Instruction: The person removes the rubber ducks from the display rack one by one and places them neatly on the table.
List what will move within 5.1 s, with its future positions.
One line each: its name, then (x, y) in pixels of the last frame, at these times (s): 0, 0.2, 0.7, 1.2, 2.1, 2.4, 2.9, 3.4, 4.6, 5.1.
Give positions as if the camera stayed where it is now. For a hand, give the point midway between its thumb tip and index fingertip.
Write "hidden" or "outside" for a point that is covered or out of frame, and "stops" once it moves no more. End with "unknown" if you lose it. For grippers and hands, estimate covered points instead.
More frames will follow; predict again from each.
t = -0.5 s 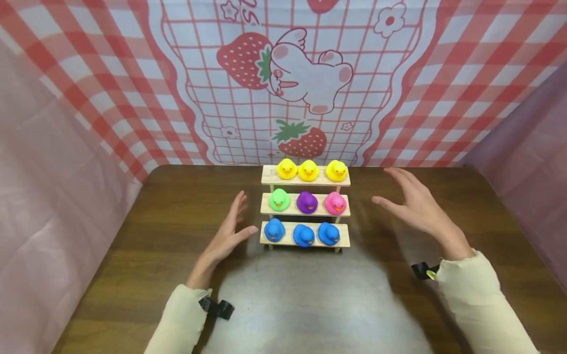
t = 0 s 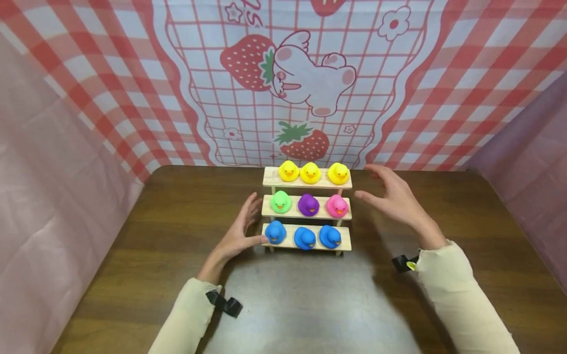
yellow rubber duck: (338, 174) (338, 174) (338, 174) (338, 174) (339, 174) (344, 171) (365, 169) (376, 177) (370, 191) (367, 195)
right hand: (368, 180) (363, 179) (349, 177) (344, 175) (344, 173) (350, 171) (370, 169) (381, 176) (376, 190) (374, 193)

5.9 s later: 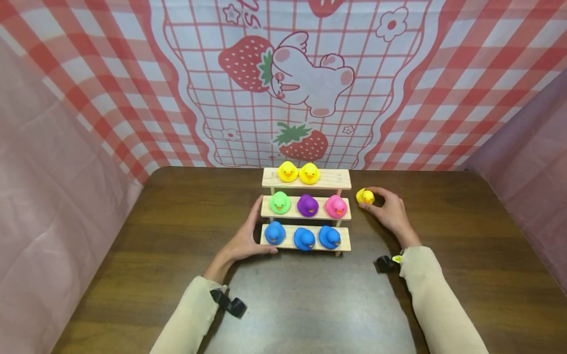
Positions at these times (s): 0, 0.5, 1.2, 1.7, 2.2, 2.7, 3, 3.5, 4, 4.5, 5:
right hand: (372, 196) (374, 193) (367, 171) (352, 168) (337, 167) (328, 169) (324, 170) stops

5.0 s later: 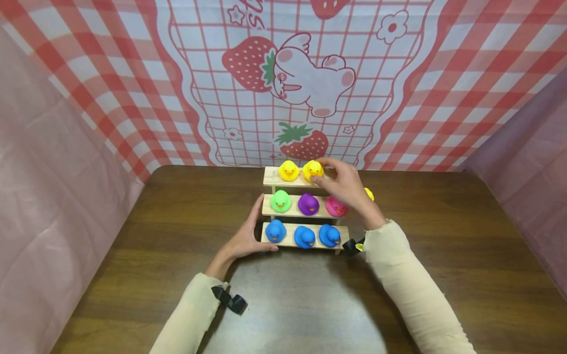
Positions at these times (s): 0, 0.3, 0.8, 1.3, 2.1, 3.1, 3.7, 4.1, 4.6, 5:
yellow rubber duck: (313, 171) (317, 170) (329, 168) (345, 169) (376, 174) (385, 188) (386, 196) stops
right hand: (321, 170) (326, 169) (339, 167) (355, 168) (385, 172) (394, 187) (395, 195) (395, 196) (394, 197) (397, 190)

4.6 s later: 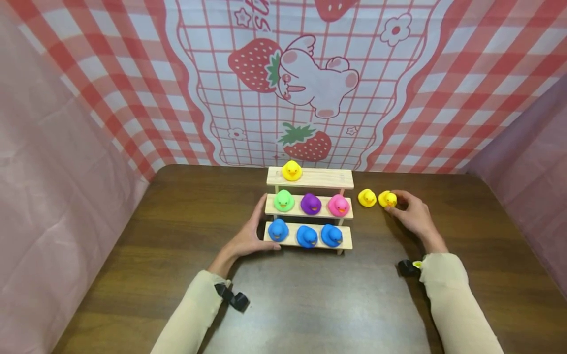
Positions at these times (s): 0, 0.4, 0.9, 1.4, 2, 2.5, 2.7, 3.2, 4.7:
right hand: (396, 199) (400, 191) (380, 168) (342, 158) (310, 162) (304, 168) (302, 169) (300, 171) (308, 168)

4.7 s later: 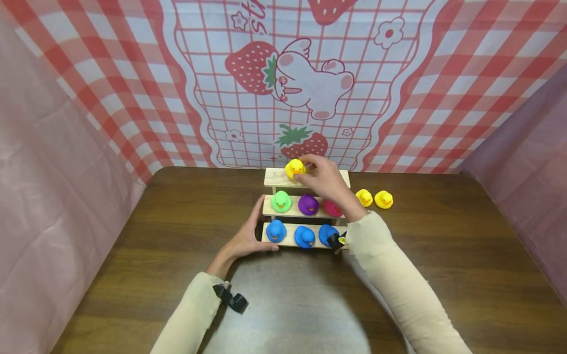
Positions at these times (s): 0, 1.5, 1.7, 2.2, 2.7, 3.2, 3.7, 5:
yellow rubber duck: (295, 169) (367, 162) (374, 164) (392, 171) (400, 180) (405, 189) (406, 197) (404, 201)
right hand: (305, 169) (376, 162) (383, 163) (402, 171) (410, 180) (415, 188) (417, 194) (415, 200)

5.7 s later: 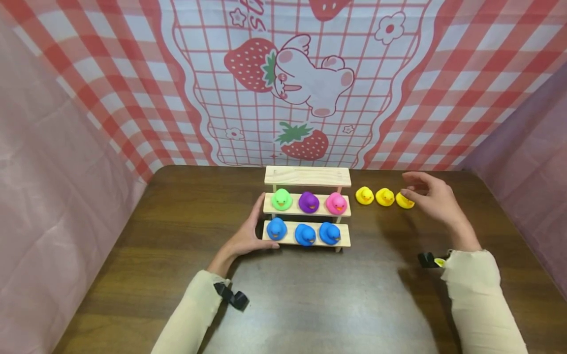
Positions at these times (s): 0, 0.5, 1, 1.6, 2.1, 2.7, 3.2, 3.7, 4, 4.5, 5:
pink rubber duck: (336, 204) (336, 204) (336, 204) (336, 204) (336, 204) (335, 203) (340, 200) (352, 196) (361, 194) (367, 202) (367, 210)
right hand: (410, 184) (384, 186) (361, 196) (348, 203) (345, 205) (345, 204) (350, 201) (362, 197) (372, 195) (377, 203) (377, 211)

